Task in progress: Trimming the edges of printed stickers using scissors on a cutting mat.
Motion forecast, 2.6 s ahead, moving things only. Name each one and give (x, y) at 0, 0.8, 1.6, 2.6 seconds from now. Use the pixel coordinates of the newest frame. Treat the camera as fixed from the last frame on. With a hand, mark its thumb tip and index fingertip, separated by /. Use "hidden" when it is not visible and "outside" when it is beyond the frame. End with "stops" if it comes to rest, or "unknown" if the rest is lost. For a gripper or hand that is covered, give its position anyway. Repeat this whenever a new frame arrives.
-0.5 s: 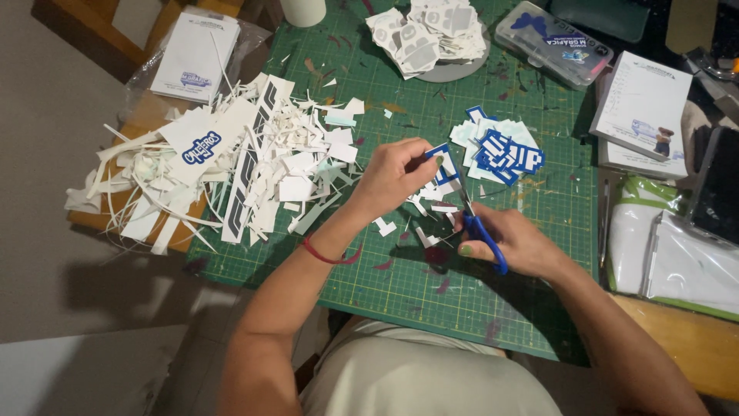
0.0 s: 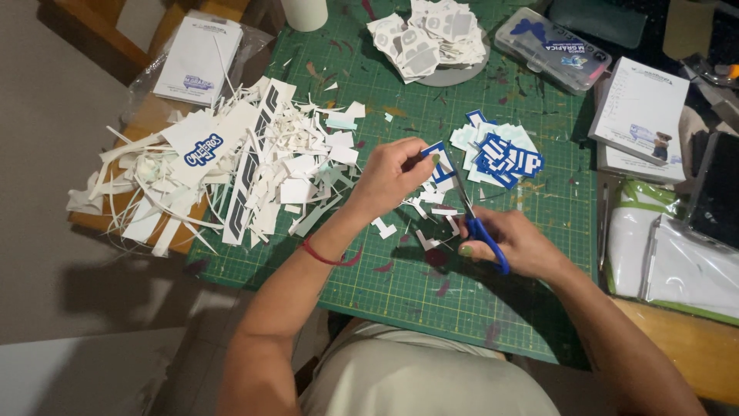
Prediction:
blue-handled scissors: (475, 221) (473, 215) (500, 190) (473, 212)
blue and white letter sticker: (439, 163) (434, 159) (439, 171) (448, 191)
left hand: (431, 160)/(426, 171) (426, 156)/(422, 168) (444, 180)/(452, 168) (454, 179)/(456, 181)
right hand: (459, 251)/(467, 240) (463, 246)/(473, 244) (476, 217)/(476, 202) (460, 241)/(464, 225)

